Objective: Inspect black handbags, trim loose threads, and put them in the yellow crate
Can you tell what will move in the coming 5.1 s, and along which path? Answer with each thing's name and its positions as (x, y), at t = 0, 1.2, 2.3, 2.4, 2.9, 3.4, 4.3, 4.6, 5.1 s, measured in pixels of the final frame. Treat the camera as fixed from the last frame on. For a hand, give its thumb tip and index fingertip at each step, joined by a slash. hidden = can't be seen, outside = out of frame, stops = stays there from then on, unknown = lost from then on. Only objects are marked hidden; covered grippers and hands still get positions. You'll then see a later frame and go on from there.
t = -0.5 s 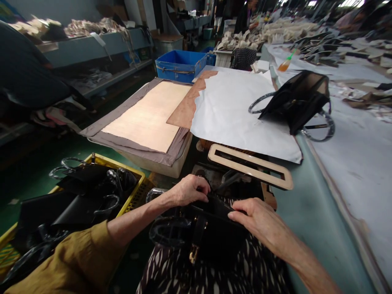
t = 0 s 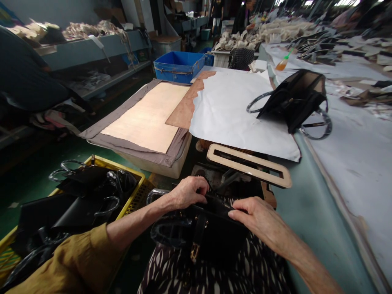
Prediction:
black handbag with gold clasp: (209, 233) (218, 235) (216, 239) (216, 240) (217, 242) (217, 242) (214, 237) stops
left hand: (206, 203)/(200, 198) (215, 207)/(218, 200) (220, 208)/(217, 209) (219, 209)/(216, 210) (218, 210)/(216, 211) (204, 212)/(211, 199) (199, 201)/(199, 205) (200, 202)/(201, 206) (201, 203)/(204, 206)
right hand: (233, 212)/(249, 224) (242, 216)/(258, 227) (243, 218)/(253, 228) (243, 218)/(248, 225) (236, 214)/(237, 223) (227, 214)/(230, 225) (226, 210)/(233, 221) (215, 205)/(224, 219) (205, 203)/(213, 215)

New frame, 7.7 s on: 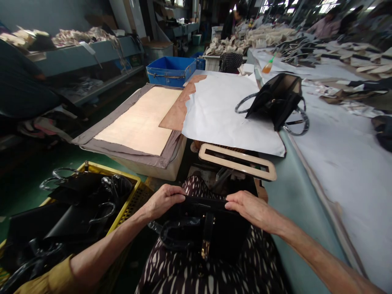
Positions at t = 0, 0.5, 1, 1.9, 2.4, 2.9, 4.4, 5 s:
black handbag with gold clasp: (206, 229) (198, 231) (187, 227) (219, 229) (208, 225) (205, 237) (207, 233) (203, 207)
left hand: (184, 199)/(186, 205) (204, 210)/(202, 206) (200, 198)/(194, 200) (169, 174)/(170, 176) (187, 195)/(185, 177) (178, 214)/(180, 202) (193, 210)/(174, 183) (154, 189)/(169, 182)
right hand: (227, 204)/(241, 214) (214, 204)/(222, 217) (223, 198)/(222, 208) (233, 197)/(228, 198) unknown

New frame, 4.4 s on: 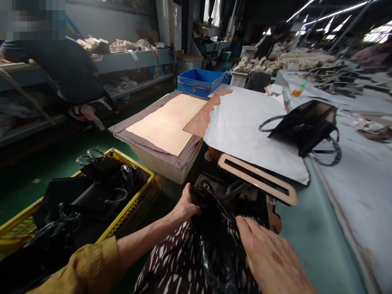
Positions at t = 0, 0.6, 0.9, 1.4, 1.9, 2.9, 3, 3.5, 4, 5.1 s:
black handbag with gold clasp: (219, 237) (222, 209) (209, 227) (211, 235) (214, 247) (213, 236) (214, 236) (210, 235) stops
left hand: (206, 213)/(189, 183) (178, 183)/(190, 180) (172, 201)/(186, 198) (177, 200)/(191, 195) (199, 204)/(218, 182) (208, 198)/(211, 194) (208, 198)/(210, 195) (208, 197)/(209, 197) (208, 197)/(210, 198) (208, 200)/(208, 201)
right hand: (261, 242)/(236, 220) (291, 227)/(273, 214) (264, 233)/(246, 220) (266, 235)/(247, 225) (271, 257)/(252, 236) (269, 237)/(251, 225) (269, 238)/(251, 226) (270, 232)/(254, 224) (254, 225)/(248, 218) (247, 215)/(251, 227)

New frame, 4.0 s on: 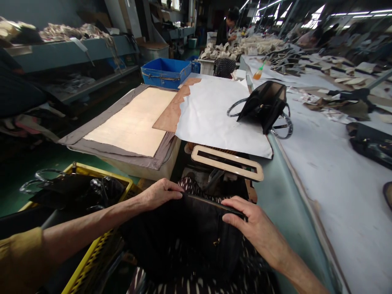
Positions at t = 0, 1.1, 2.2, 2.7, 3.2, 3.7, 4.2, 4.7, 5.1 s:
black handbag with gold clasp: (187, 237) (186, 237) (184, 235) (182, 232) (183, 233) (185, 233) (186, 232) stops
left hand: (183, 196)/(186, 196) (182, 199)/(185, 200) (166, 208)/(171, 183) (162, 199)/(168, 196) (163, 196)/(168, 196) (165, 196)/(171, 196) (167, 200)/(174, 193) (166, 188)/(166, 199) (167, 189)/(164, 197)
right hand: (226, 214)/(222, 207) (221, 204)/(226, 215) (189, 193)/(194, 204) (188, 193)/(195, 203) (188, 192)/(191, 201) (179, 192)/(183, 200) (175, 194)/(173, 195) (174, 185)/(184, 196) (173, 186)/(184, 194)

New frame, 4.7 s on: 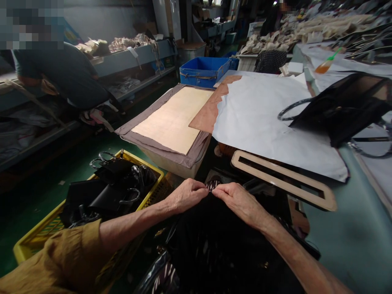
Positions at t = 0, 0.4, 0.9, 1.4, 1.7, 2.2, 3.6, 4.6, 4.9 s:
black handbag with gold clasp: (225, 243) (225, 244) (225, 244) (226, 244) (226, 246) (235, 239) (227, 231) stops
left hand: (206, 192)/(204, 203) (206, 193)/(203, 201) (208, 193)/(201, 199) (208, 193)/(202, 201) (211, 190)/(204, 201) (197, 205)/(212, 193) (211, 194)/(215, 189) (209, 195)/(215, 191) (206, 193)/(212, 190)
right hand: (214, 190)/(224, 205) (213, 191)/(224, 202) (215, 190)/(219, 202) (214, 191)/(211, 198) (212, 195)/(209, 200) (215, 185)/(216, 192) (243, 204)/(245, 214) stops

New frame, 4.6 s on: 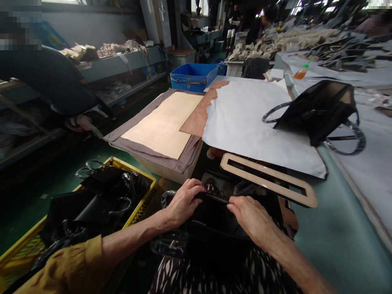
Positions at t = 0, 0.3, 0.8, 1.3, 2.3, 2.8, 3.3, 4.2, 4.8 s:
left hand: (200, 199)/(205, 195) (196, 198)/(202, 195) (197, 211)/(198, 214) (199, 196)/(199, 199) (200, 197)/(203, 195) (207, 197)/(207, 199) (207, 199)/(205, 203) (189, 195)/(193, 193) (194, 198)/(194, 201)
right hand: (232, 206)/(233, 214) (231, 206)/(233, 216) (231, 205)/(230, 211) (231, 206)/(234, 217) (221, 202)/(223, 208) (221, 203)/(223, 208) (221, 205)/(223, 209) (209, 200)/(212, 208) (208, 202)/(213, 211)

